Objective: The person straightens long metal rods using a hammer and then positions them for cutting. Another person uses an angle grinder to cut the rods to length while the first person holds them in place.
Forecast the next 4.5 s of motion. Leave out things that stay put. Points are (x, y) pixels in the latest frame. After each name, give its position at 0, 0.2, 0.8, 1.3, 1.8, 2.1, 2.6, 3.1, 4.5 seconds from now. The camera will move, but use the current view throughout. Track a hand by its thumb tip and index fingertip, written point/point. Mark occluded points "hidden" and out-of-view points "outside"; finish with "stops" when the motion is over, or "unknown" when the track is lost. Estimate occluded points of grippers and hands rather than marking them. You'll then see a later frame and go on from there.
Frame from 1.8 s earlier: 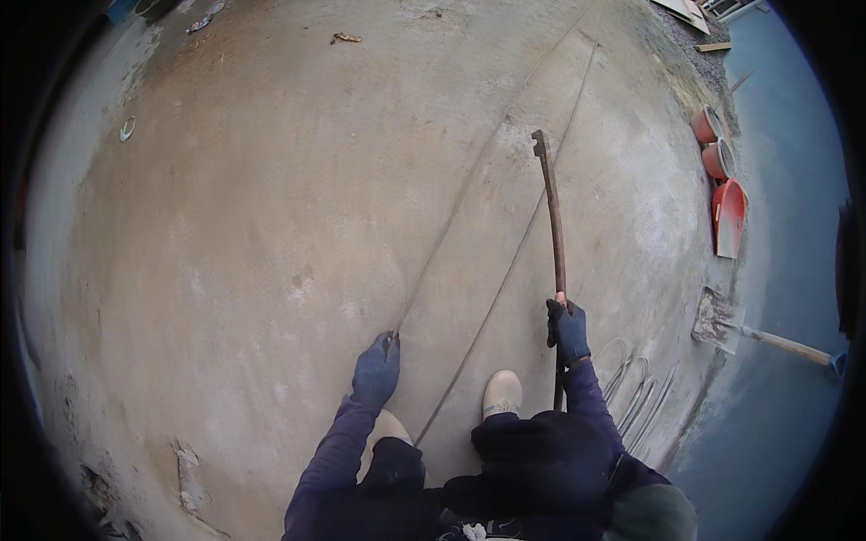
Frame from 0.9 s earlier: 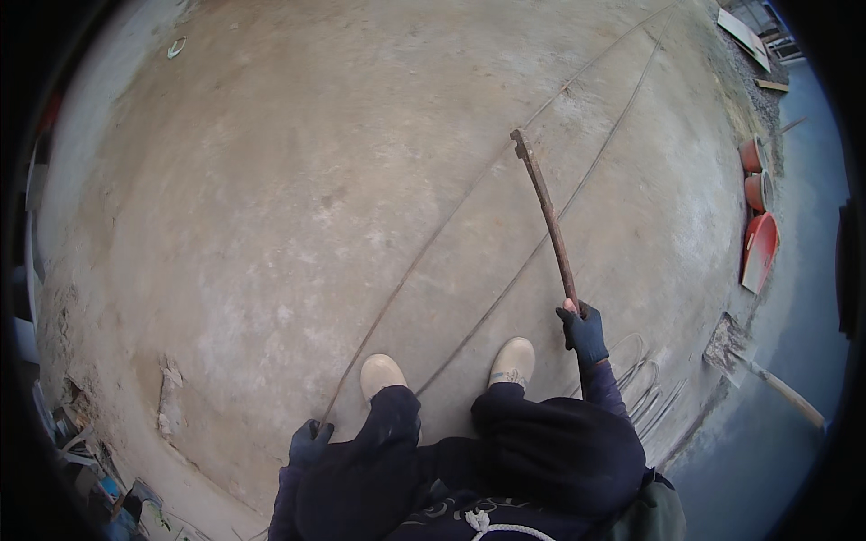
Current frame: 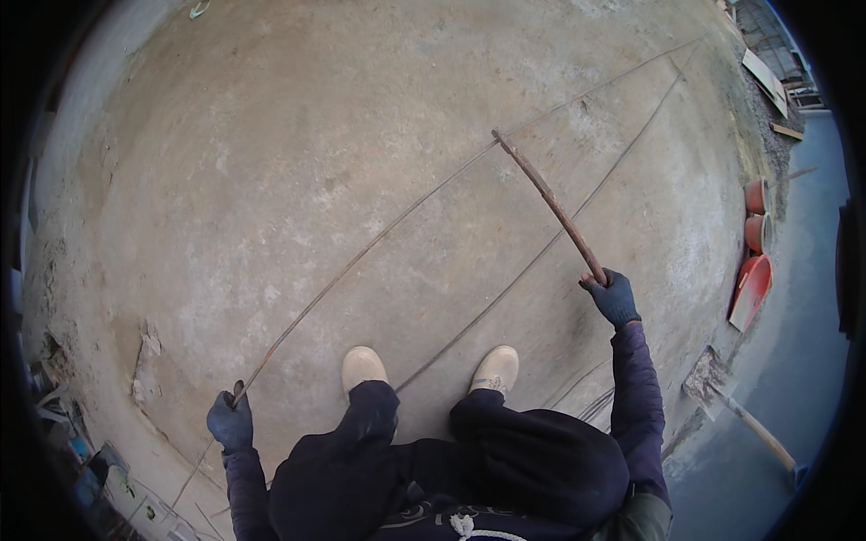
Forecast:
rusty rebar bending bar: (568, 226) (576, 190) (579, 121) (591, 157) (575, 187) (623, 278) (647, 144) (652, 189) (430, 38)
long thin metal rod: (453, 176) (447, 148) (418, 119) (430, 127) (434, 158) (446, 164) (445, 175) (451, 162) (453, 207)
left hand: (238, 384)/(234, 409) (190, 359)/(187, 388) (169, 363)/(168, 376) (168, 309)/(163, 324) (251, 366)/(245, 380) (261, 374)/(255, 388) (269, 378)/(258, 384) (233, 379)/(239, 366) (262, 398)/(267, 385)
right hand: (582, 277)/(591, 285) (604, 239)/(612, 243) (622, 155)/(632, 154) (619, 191)/(633, 193) (583, 274)/(590, 285) (653, 313)/(673, 316) (653, 134)/(651, 109) (630, 170)/(702, 165) (373, 4)/(391, 11)

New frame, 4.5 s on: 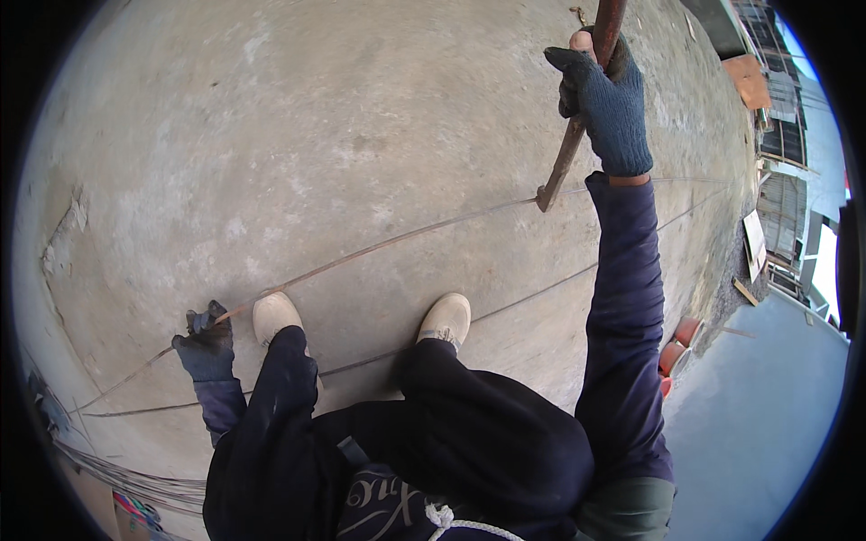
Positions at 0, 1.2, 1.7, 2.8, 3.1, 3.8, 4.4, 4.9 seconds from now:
rusty rebar bending bar: (585, 101) (527, 55) (511, 50) (645, 128) (607, 124) (582, 118) (577, 110) (669, 159)
long thin metal rod: (453, 220) (439, 224) (433, 223) (464, 206) (462, 207) (461, 203) (460, 198) (456, 176)
left hand: (180, 328)/(190, 316) (143, 284)/(150, 285) (131, 271)/(140, 272) (155, 295)/(165, 294) (158, 298)/(165, 299) (114, 221)/(125, 224) (113, 215)/(125, 222) (174, 267)/(193, 259)
right hand: (574, 31)/(568, 42) (492, 51)/(515, 65) (482, 52)/(499, 75) (663, 68)/(643, 75) (618, 49)/(609, 64) (569, 54)/(559, 73) (570, 38)/(566, 53) (734, 122)/(714, 110)

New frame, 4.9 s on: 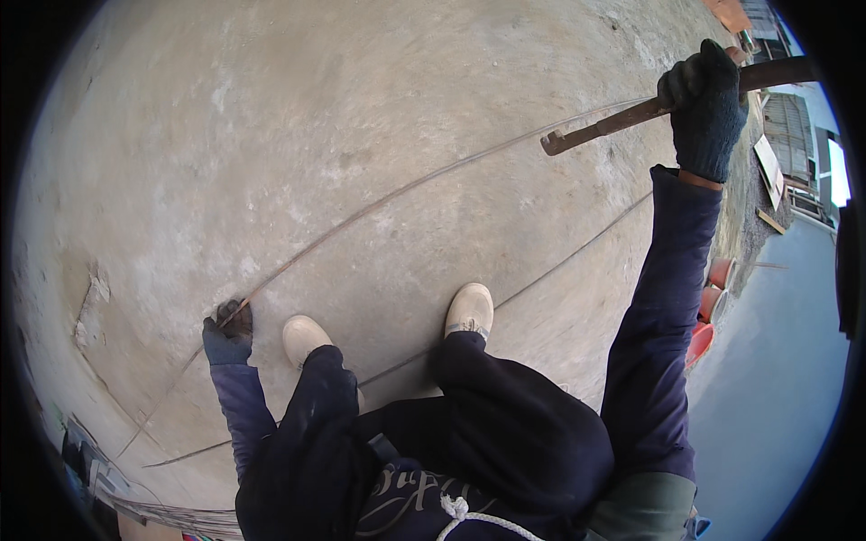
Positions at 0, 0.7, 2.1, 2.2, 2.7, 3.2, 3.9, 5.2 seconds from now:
rusty rebar bending bar: (656, 108) (640, 237) (597, 295) (558, 299) (544, 277) (543, 254) (535, 252) (567, 209)
long thin metal rod: (453, 166) (404, 185) (473, 157) (471, 156) (463, 157) (479, 169) (490, 175) (414, 177)
left hand: (202, 316)/(219, 304) (199, 327)/(193, 328) (251, 286)/(238, 275) (249, 284)/(239, 276) (242, 286)/(235, 280) (227, 318)/(223, 303) (233, 352)/(228, 340) (255, 280)/(243, 268)
right hand: (716, 54)/(691, 45) (659, 192)/(659, 207) (628, 313)/(606, 300) (581, 314)/(561, 309) (536, 303)/(542, 310) (534, 269)/(528, 285) (524, 278)/(507, 291) (566, 260)/(569, 277)

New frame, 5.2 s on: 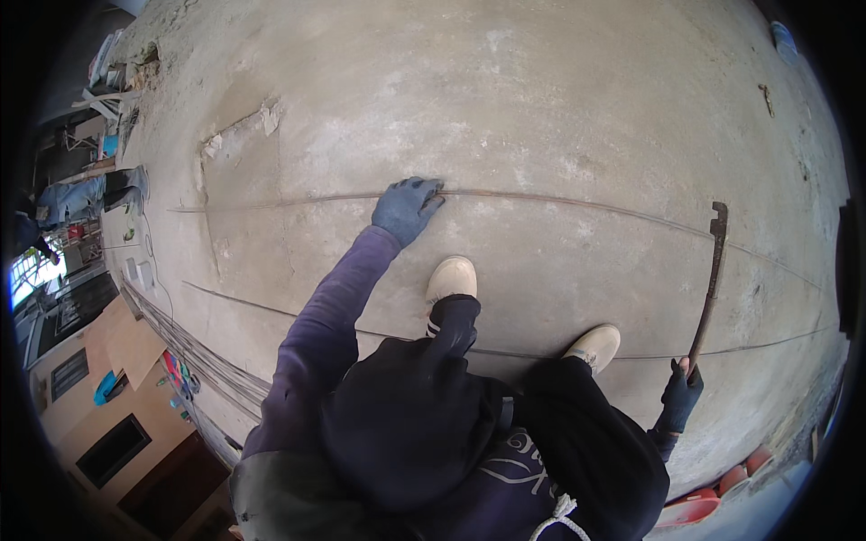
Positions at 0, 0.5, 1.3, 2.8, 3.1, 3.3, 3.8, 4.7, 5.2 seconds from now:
rusty rebar bending bar: (706, 314) (603, 305) (588, 308) (613, 292) (617, 286) (619, 282) (616, 254) (573, 272) (549, 280)
long thin metal rod: (616, 210) (601, 212) (618, 219) (603, 205) (613, 208) (615, 198) (604, 180) stops
left hand: (441, 204)/(434, 187) (334, 265)/(333, 269) (303, 216)/(309, 228) (292, 186)/(289, 194) (289, 170)/(294, 178) (281, 163)/(296, 167) (332, 239)/(330, 241) unknown
right hand: (681, 356)/(673, 371) (603, 346)/(609, 364) (587, 352)/(595, 369) (610, 343)/(630, 357) (614, 342)/(633, 356) (612, 333)/(631, 347) (608, 318)/(618, 334) (572, 312)/(594, 316) (574, 315)/(596, 323)

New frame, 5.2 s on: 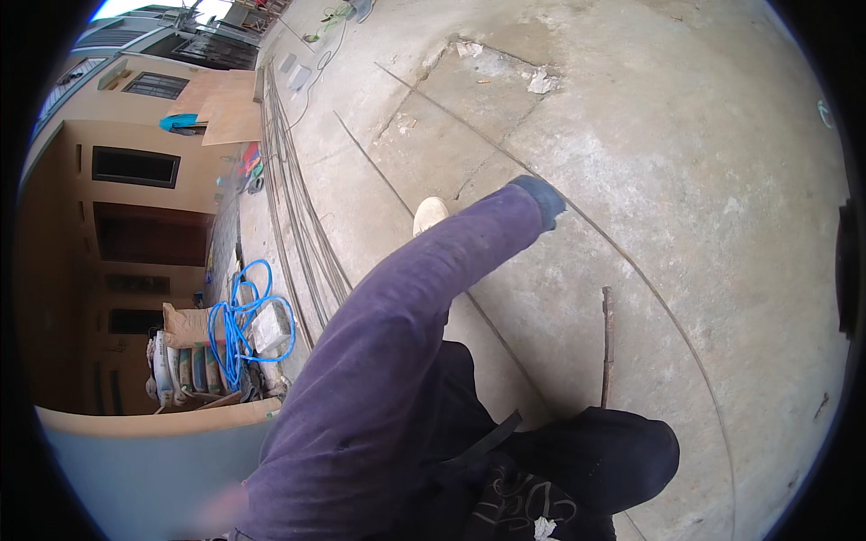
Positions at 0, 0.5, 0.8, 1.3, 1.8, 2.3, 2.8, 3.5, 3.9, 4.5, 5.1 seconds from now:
rusty rebar bending bar: (606, 379) (620, 366) (565, 279) (464, 167) (448, 168) (442, 161) (437, 154) (447, 153) (454, 156) (476, 155) (485, 159)
long thin metal rod: (690, 345) (690, 345) (690, 345) (523, 153) (533, 145) (560, 174) (562, 160) (563, 147) (590, 132) (588, 118) (607, 118)
left hand: (549, 225)/(551, 210) (428, 147)/(422, 138) (421, 103)/(421, 88) (421, 97)/(413, 93) (418, 87)/(408, 84) (419, 80)/(405, 80) (428, 77)/(414, 78) (398, 84)/(389, 80) (404, 101)/(394, 98) (405, 93)/(396, 89) (402, 113)/(393, 111)
right hand: (598, 415)/(604, 433) (610, 409)/(625, 426) (559, 320)/(582, 330) (450, 205)/(463, 219) (430, 206)/(438, 220) (428, 192)/(429, 211) (418, 182)/(421, 202) (430, 184)/(440, 200) (433, 186)/(441, 203) (468, 192)/(478, 206) (485, 192)/(495, 204)

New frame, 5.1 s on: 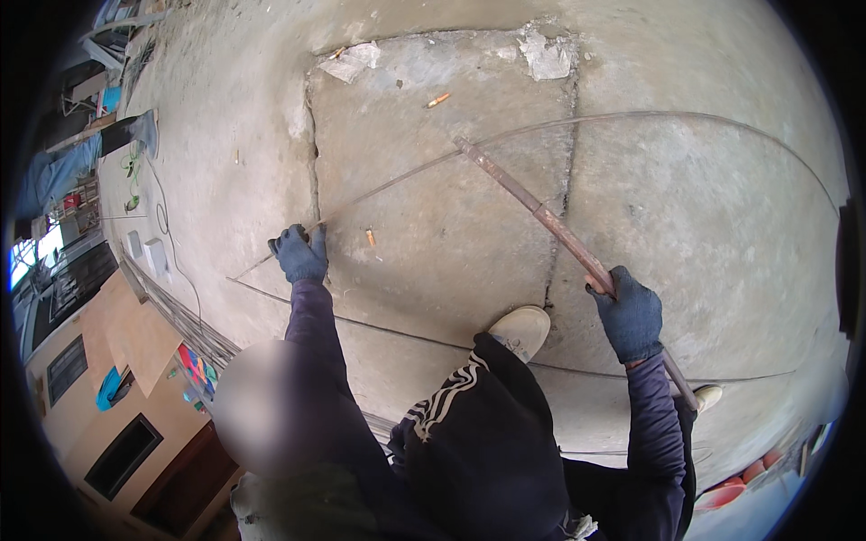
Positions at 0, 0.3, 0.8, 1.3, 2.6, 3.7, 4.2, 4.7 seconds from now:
rusty rebar bending bar: (574, 245) (581, 262) (595, 272) (805, 384) (694, 389) (710, 163) stops
long thin metal rod: (737, 124) (752, 136) (776, 162) (802, 284) (759, 338) (677, 324) (671, 325) (621, 306)
long thin metal rod: (697, 381) (697, 381) (697, 381) (697, 381) (697, 381) (697, 381) (576, 391) (567, 408)
left hand: (320, 227)/(304, 232) (313, 224)/(297, 228) (331, 135)/(316, 138) (495, 178)/(486, 158) (519, 301)/(507, 281) (398, 317)/(402, 327) (385, 243)/(388, 241) (360, 279)/(405, 263)
right hand: (590, 282)/(613, 288) (578, 293)/(603, 296) (562, 314)/(565, 312) (773, 398)/(764, 398) (661, 391)/(647, 394) (632, 252)/(641, 233) (597, 298)/(608, 287) (619, 314)/(626, 292)

